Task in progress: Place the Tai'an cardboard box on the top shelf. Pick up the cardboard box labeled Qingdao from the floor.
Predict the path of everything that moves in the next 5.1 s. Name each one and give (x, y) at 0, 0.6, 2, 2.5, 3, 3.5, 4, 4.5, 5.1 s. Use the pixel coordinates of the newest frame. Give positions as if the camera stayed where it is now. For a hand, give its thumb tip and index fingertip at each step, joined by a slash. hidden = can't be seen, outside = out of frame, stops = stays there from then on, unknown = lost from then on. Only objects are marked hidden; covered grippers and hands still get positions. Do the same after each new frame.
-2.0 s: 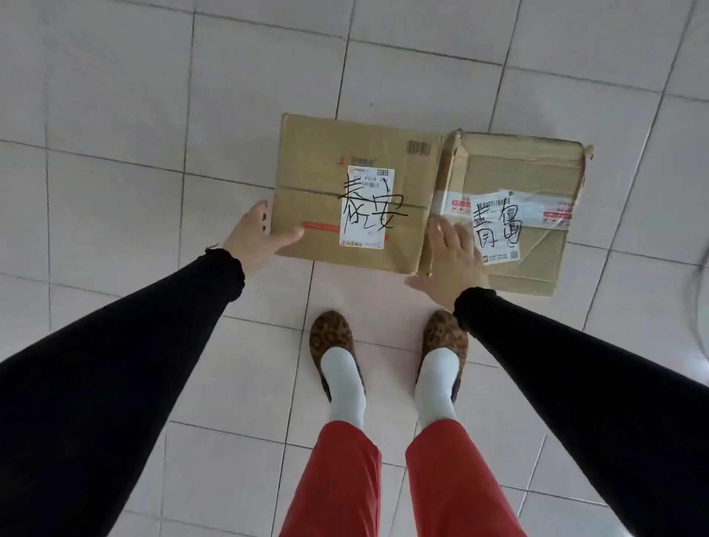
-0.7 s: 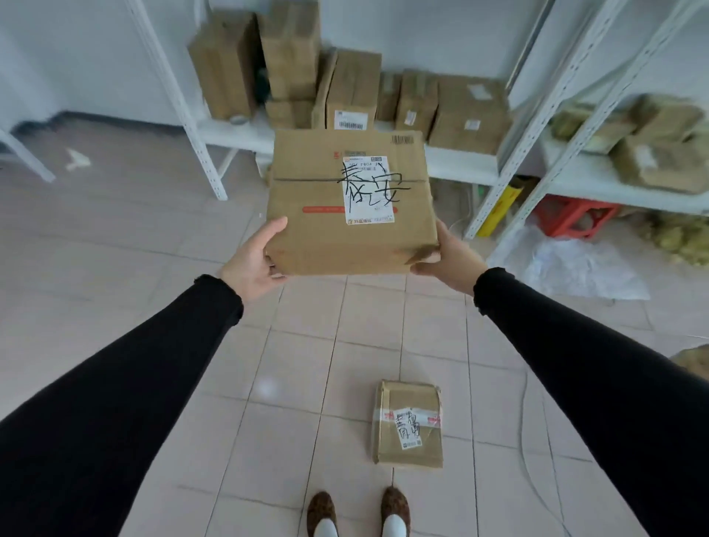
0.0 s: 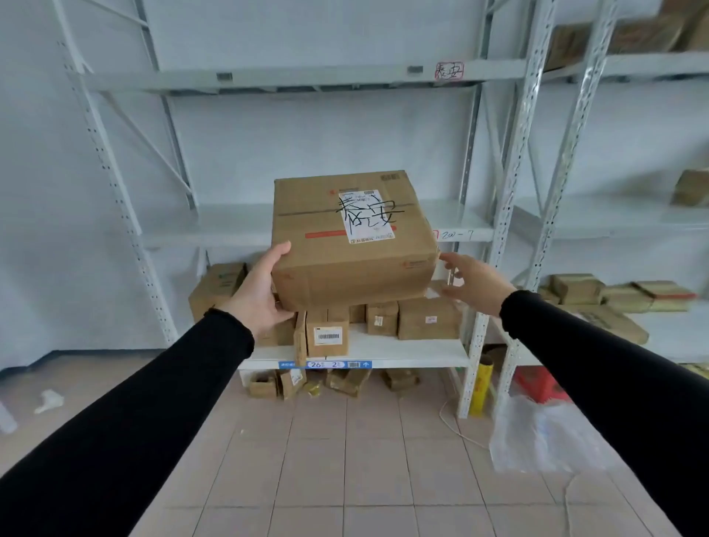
cardboard box labeled Tai'an: (352, 238) (337, 115) (401, 5) (424, 30) (423, 34) (422, 40) (422, 41) (416, 45) hidden
left hand: (297, 245)/(297, 255) (289, 114)/(296, 127) outside/(371, 13) outside/(398, 13) (394, 24)/(382, 17) (394, 37)/(384, 16) (390, 42)/(377, 15) (382, 87)/(382, 75) (358, 245)/(357, 233)
right hand: (439, 291)/(438, 255) (411, 168)/(415, 155) (438, 43)/(449, 36) (455, 51)/(467, 59) (460, 47)/(471, 59) (455, 54)/(465, 65) (458, 51)/(467, 55) (433, 95)/(438, 82) (403, 253)/(405, 238)

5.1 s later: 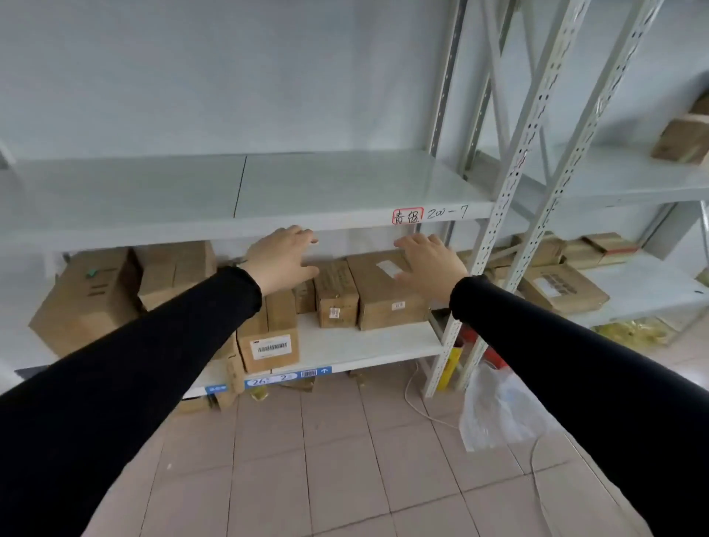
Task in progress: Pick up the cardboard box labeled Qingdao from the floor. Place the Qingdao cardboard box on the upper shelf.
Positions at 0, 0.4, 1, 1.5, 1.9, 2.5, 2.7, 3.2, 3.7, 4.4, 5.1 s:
taped cardboard box labeled Qingdao: hidden outside outside outside outside outside outside outside outside (514, 334) (398, 202)
left hand: (320, 266)/(315, 237) (332, 504)/(315, 445) outside outside outside outside outside outside unknown
right hand: (400, 275)/(399, 244) (420, 488)/(423, 438) outside outside outside outside outside outside outside outside/(695, 421) (492, 252)/(485, 240)

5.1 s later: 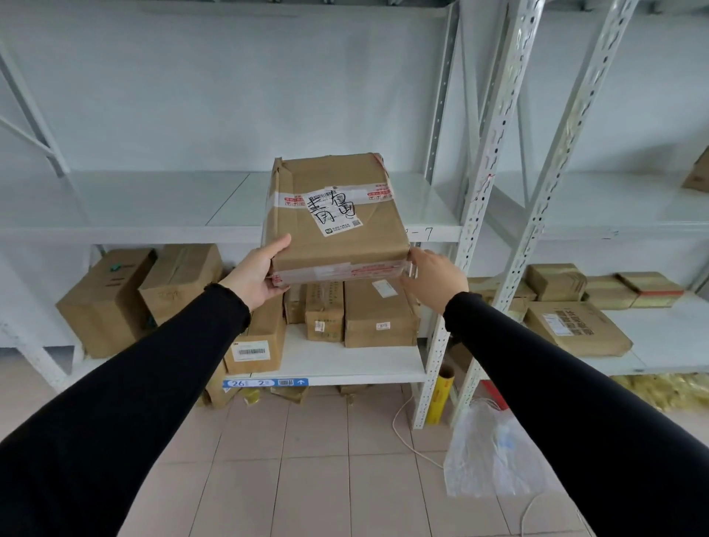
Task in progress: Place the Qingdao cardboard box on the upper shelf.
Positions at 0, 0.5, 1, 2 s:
taped cardboard box labeled Qingdao: (336, 218) (360, 190) (357, 192) (353, 185)
left hand: (295, 239)/(293, 247) (331, 197)/(328, 208) (322, 188)/(323, 204) (331, 186)/(325, 185)
right hand: (402, 271)/(404, 259) (409, 225)/(415, 215) (388, 208)/(401, 208) (382, 203)/(394, 202)

